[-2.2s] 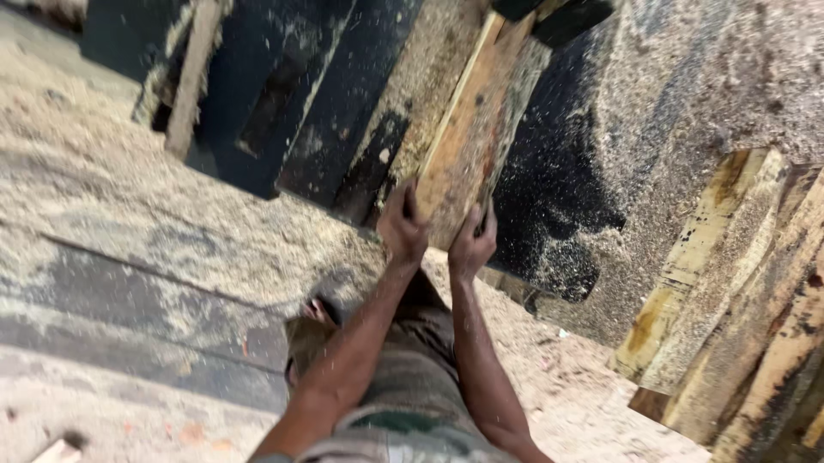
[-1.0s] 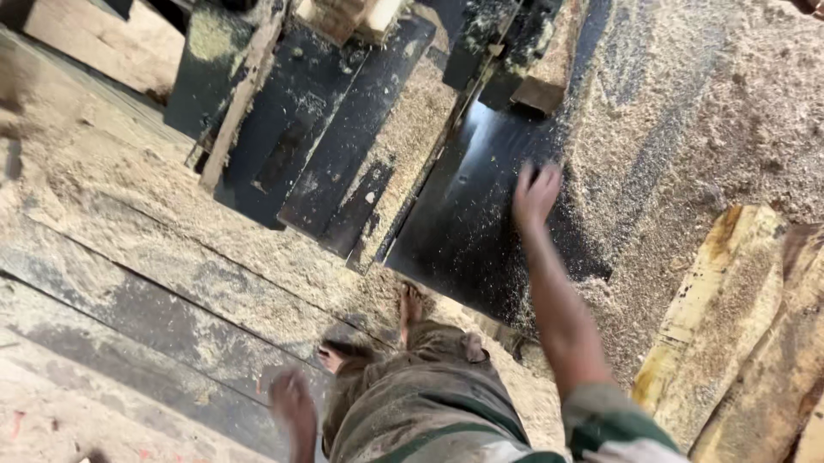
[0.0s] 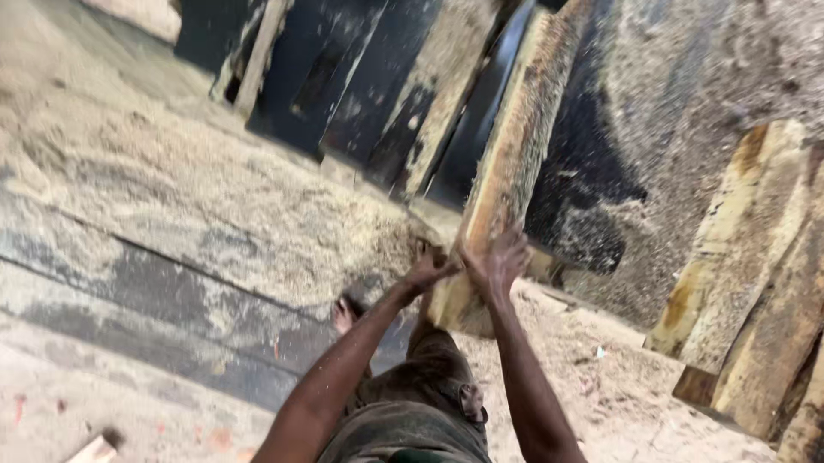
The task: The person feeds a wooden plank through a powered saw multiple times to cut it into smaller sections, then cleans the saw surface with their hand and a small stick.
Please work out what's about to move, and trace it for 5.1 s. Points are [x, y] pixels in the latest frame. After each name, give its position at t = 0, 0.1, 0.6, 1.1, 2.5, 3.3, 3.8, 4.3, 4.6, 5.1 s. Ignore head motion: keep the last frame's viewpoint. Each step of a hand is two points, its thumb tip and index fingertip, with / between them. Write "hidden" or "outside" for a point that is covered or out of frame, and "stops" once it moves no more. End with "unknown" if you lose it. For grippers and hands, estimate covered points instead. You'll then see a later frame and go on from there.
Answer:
thick wooden plank with bark edge: [511, 161] [497, 175] [450, 179] [472, 109] [473, 104] [526, 29] outside outside [512, 146] [436, 239]
left hand: [461, 264]/[436, 241] [448, 289]/[429, 275] [388, 294]/[383, 287] [421, 236]/[404, 195] [415, 178]/[415, 180] [442, 58]/[438, 40] [340, 282]/[335, 274] [317, 316]/[317, 314] [361, 305]/[359, 295] [352, 387]/[349, 365]
right hand: [459, 243]/[526, 219] [481, 250]/[512, 241] [440, 232]/[473, 219] [459, 199]/[485, 193] [473, 192]/[486, 186] [565, 27]/[559, 38] [566, 85]/[598, 88] [531, 191]/[539, 183] [481, 190]/[543, 178] [352, 348]/[427, 318]

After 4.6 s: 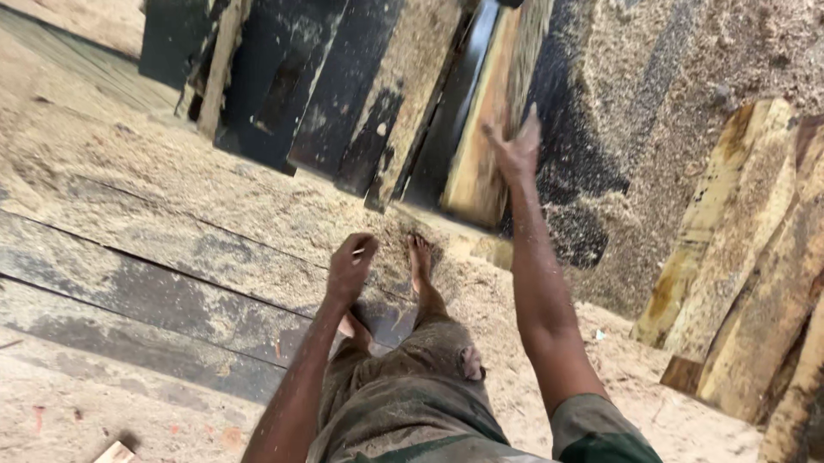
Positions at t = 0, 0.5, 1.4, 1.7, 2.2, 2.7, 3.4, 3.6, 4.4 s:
thick wooden plank with bark edge: [506, 90] [441, 175] [452, 70] [455, 35] [441, 45] [444, 10] outside outside [515, 8]
left hand: [374, 246]/[372, 240] [374, 334]/[368, 319] [431, 200]/[396, 139] [449, 137]/[441, 94] [399, 131]/[393, 114] [391, 74]/[390, 71] [403, 12]/outside [405, 143]/[402, 125] [353, 228]/[350, 223]
right hand: [479, 124]/[539, 105] [370, 289]/[441, 255] [397, 157]/[461, 136] [415, 98]/[478, 81] [433, 138]/[455, 131] [446, 95]/[456, 94] outside outside [528, 71]/[558, 53]

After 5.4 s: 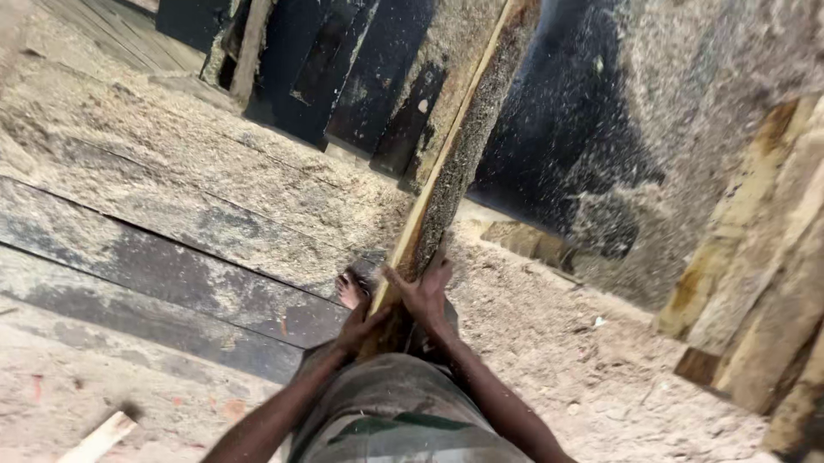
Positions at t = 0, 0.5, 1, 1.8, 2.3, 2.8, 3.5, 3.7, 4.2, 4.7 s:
thick wooden plank with bark edge: [456, 167] [477, 88] [497, 37] [496, 25] outside outside outside outside [561, 118] [447, 209]
left hand: [385, 316]/[387, 305] [455, 234]/[417, 172] [491, 142]/[459, 86] [445, 120]/[444, 109] [470, 41]/[470, 33] [470, 17]/[475, 14] [372, 271]/[370, 270] [418, 257]/[415, 255] [433, 295]/[429, 289] [384, 362]/[377, 342]
right hand: [381, 278]/[447, 243] [417, 182]/[478, 162] [462, 105]/[459, 89] [490, 144]/[490, 126] [520, 77]/[517, 64] outside [538, 160]/[559, 137] [572, 138]/[575, 127] [504, 188]/[583, 167] [429, 283]/[448, 267]

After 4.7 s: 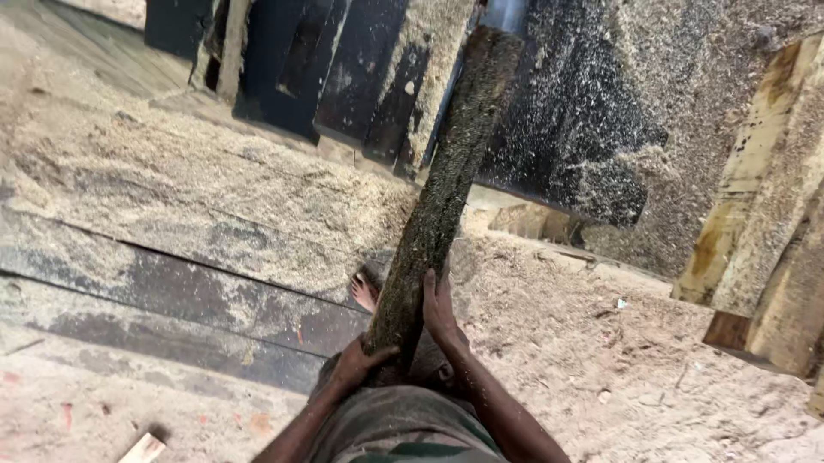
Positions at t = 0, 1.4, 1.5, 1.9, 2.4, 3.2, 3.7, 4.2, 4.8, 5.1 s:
thick wooden plank with bark edge: [444, 193] [511, 35] [515, 36] [518, 34] [523, 44] [533, 64] [492, 190] [428, 182] [460, 129] [467, 86]
left hand: [394, 344]/[386, 327] [501, 118]/[481, 71] [508, 131]/[482, 83] [427, 263]/[428, 251] [407, 290]/[390, 285] [362, 276]/[348, 271] [443, 323]/[421, 298] [397, 319]/[383, 309] [425, 257]/[394, 232] [463, 208]/[428, 157]
right hand: [431, 266]/[449, 250] [534, 79]/[519, 76] [526, 86]/[516, 82] [547, 45]/[539, 37] outside [503, 128]/[578, 107] [458, 277]/[483, 255] [396, 245]/[439, 219] [426, 182]/[474, 154] [431, 141]/[481, 127]

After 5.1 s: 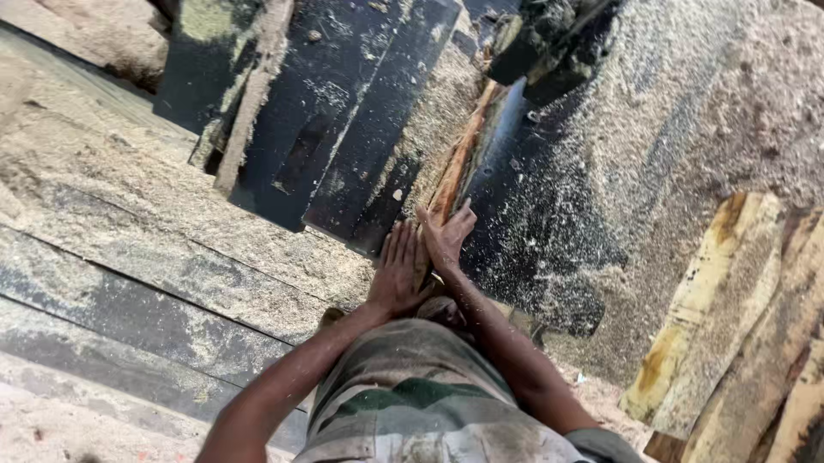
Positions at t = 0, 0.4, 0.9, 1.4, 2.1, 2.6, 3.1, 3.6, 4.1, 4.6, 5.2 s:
thick wooden plank with bark edge: [458, 167] [463, 155] [466, 173] [480, 138] [509, 109] hidden hidden hidden hidden hidden hidden
pale yellow sawdust-covered plank: [706, 311] [706, 311] [706, 311] [706, 311] [706, 311] [706, 311] [706, 311] [706, 311] [706, 311] [737, 351] [721, 321]
left hand: [439, 286]/[412, 233] [457, 233]/[433, 177] [415, 276]/[420, 246] [436, 230]/[437, 197] [432, 265]/[432, 245] [358, 334]/[352, 326] [343, 363]/[337, 353] [318, 414]/[307, 397] [329, 420]/[328, 419] [393, 369]/[381, 356] [545, 310]/[532, 287]
right hand: [418, 213]/[467, 206] [439, 160]/[484, 156] [455, 253]/[454, 235] [477, 204]/[473, 188] [540, 102]/[526, 98] [521, 136]/[558, 126] [555, 319]/[590, 341] [472, 375]/[490, 365] [594, 410]/[571, 406] [672, 418]/[641, 402] [616, 356]/[590, 328]

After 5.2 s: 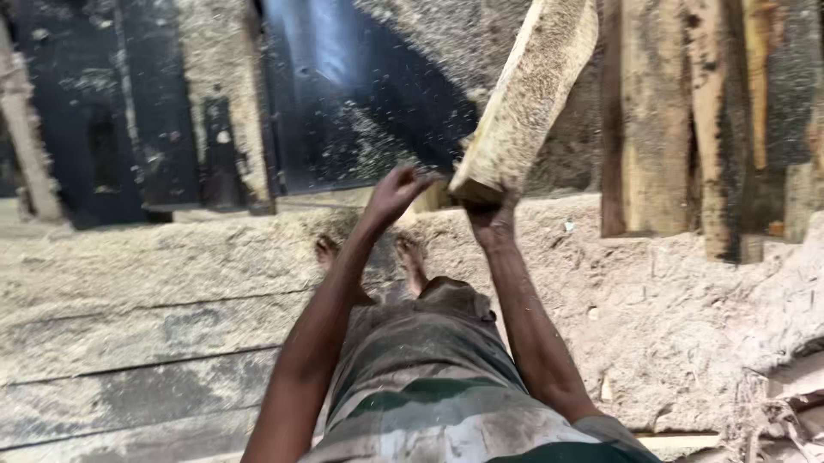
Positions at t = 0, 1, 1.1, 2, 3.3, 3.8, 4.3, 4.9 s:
pale yellow sawdust-covered plank: [530, 90] [404, 236] [393, 251] [335, 177] [330, 95] [325, 91] [322, 53] outside
left hand: [420, 182]/[410, 170] [364, 367]/[349, 344] [349, 388]/[339, 366] [291, 310]/[290, 302] [274, 203]/[242, 178] [253, 205]/[243, 182] [243, 151]/[235, 122] [236, 136]/[230, 122]
right hand: [512, 185]/[488, 176] [401, 299]/[409, 282] [386, 318]/[396, 305] [320, 240]/[353, 222] [314, 163]/[334, 150] [309, 153]/[328, 145] [305, 87]/[323, 87] outside

